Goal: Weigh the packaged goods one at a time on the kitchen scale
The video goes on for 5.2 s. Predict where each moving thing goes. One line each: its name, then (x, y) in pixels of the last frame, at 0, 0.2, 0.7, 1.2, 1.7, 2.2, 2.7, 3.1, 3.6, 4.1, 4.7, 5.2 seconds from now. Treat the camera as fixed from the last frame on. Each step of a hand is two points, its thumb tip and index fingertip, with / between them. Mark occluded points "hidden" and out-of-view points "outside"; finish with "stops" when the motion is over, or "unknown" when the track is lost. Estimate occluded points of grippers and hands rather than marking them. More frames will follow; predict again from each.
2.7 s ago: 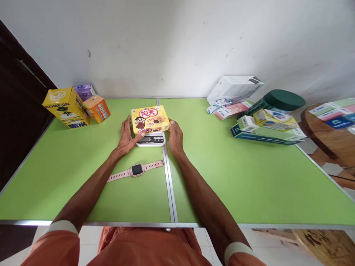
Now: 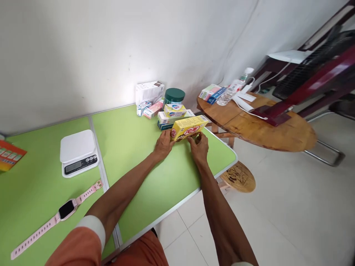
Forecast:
flat yellow cream puff box: (189, 128) (188, 128) hidden hidden hidden (167, 135) stops
tall yellow COME ON box: outside outside outside outside outside outside (69, 131) (66, 133) stops
left hand: (174, 142)/(173, 131) (171, 157)/(167, 141) (70, 189)/(71, 175) outside outside (40, 180)/outside (88, 144)/(62, 142) (41, 154)/(39, 144) (40, 158)/(47, 146) (44, 157)/(49, 147) (44, 157)/(49, 148) (46, 142)/(38, 125)
right hand: (187, 136)/(194, 131) (180, 140)/(186, 136) (85, 184)/(89, 180) (10, 224)/(12, 226) (16, 218)/(23, 214) (9, 192)/(34, 162) (69, 145)/(80, 134) (94, 137)/(97, 135) (93, 140)/(95, 139) (93, 140)/(95, 140) (93, 140)/(95, 142) (74, 142)/(89, 118)

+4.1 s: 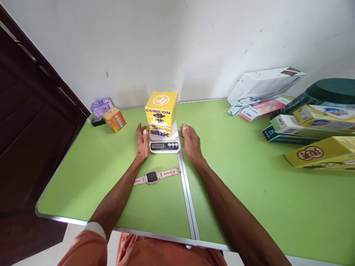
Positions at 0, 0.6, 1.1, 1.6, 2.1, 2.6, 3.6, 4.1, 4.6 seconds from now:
tall yellow COME ON box: (161, 115) (161, 115) (161, 115) (162, 112) (231, 132) (300, 145) (272, 142) (253, 145) (253, 145)
left hand: (143, 129)/(141, 123) (143, 129)/(140, 123) (154, 118)/(143, 103) (173, 122)/(162, 108) (251, 154)/(230, 125) (303, 160)/(281, 136) (264, 152)/(262, 140) (175, 139)/(173, 129) (119, 131)/(107, 124)
right hand: (184, 127)/(178, 127) (185, 127)/(177, 128) (170, 123)/(182, 104) (163, 123)/(174, 104) (230, 148)/(250, 126) (285, 159)/(315, 142) unknown

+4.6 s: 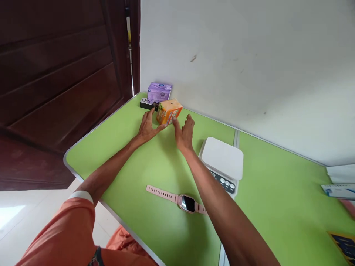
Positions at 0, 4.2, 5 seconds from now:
orange snack pack: (169, 112) (169, 112) (235, 147)
left hand: (167, 124)/(156, 109) (215, 150)/(205, 137) (238, 165)/(228, 132)
right hand: (172, 119)/(181, 113) (267, 174)/(238, 166) (280, 160)/(250, 145)

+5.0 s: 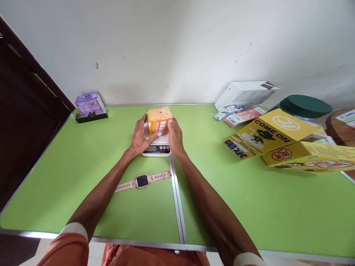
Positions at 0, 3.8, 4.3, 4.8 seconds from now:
slim black and white box: (92, 117) (99, 119) (99, 140) (99, 162)
purple tissue pack: (90, 103) (95, 106) (94, 125) (92, 136)
left hand: (160, 134)/(148, 115) (91, 114)/(91, 112) (91, 135)/(89, 135) (91, 171)/(84, 157)

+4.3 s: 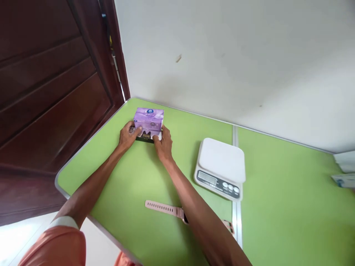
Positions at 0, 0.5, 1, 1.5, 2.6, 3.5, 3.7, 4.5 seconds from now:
slim black and white box: (146, 136) (142, 162) (218, 164) (228, 157) (231, 159) (236, 164) (234, 161) outside
purple tissue pack: (149, 120) (147, 133) stops
left hand: (140, 128)/(138, 127) (132, 168)/(129, 149) (194, 164)/(191, 144) (207, 154)/(197, 132) (202, 148)/(195, 141) (218, 159)/(203, 134) (214, 159)/(201, 136) outside
right hand: (154, 137)/(158, 123) (155, 172)/(153, 155) (241, 182)/(248, 158) (258, 174)/(262, 154) (292, 186)/(253, 166) (272, 180)/(258, 155) (266, 177)/(253, 155) outside

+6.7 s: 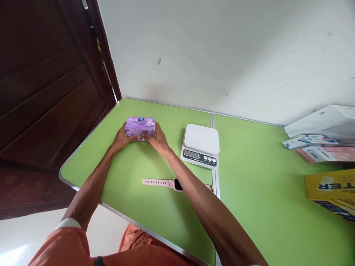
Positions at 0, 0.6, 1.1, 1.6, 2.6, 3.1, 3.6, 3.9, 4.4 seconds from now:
purple tissue pack: (140, 128) (210, 129) stops
left hand: (142, 135)/(134, 124) (209, 142)/(195, 122) (199, 135)/(189, 118) (182, 127)/(181, 121) (186, 128)/(187, 128) unknown
right hand: (138, 131)/(145, 117) (210, 138)/(222, 122) (232, 142)/(230, 130) unknown

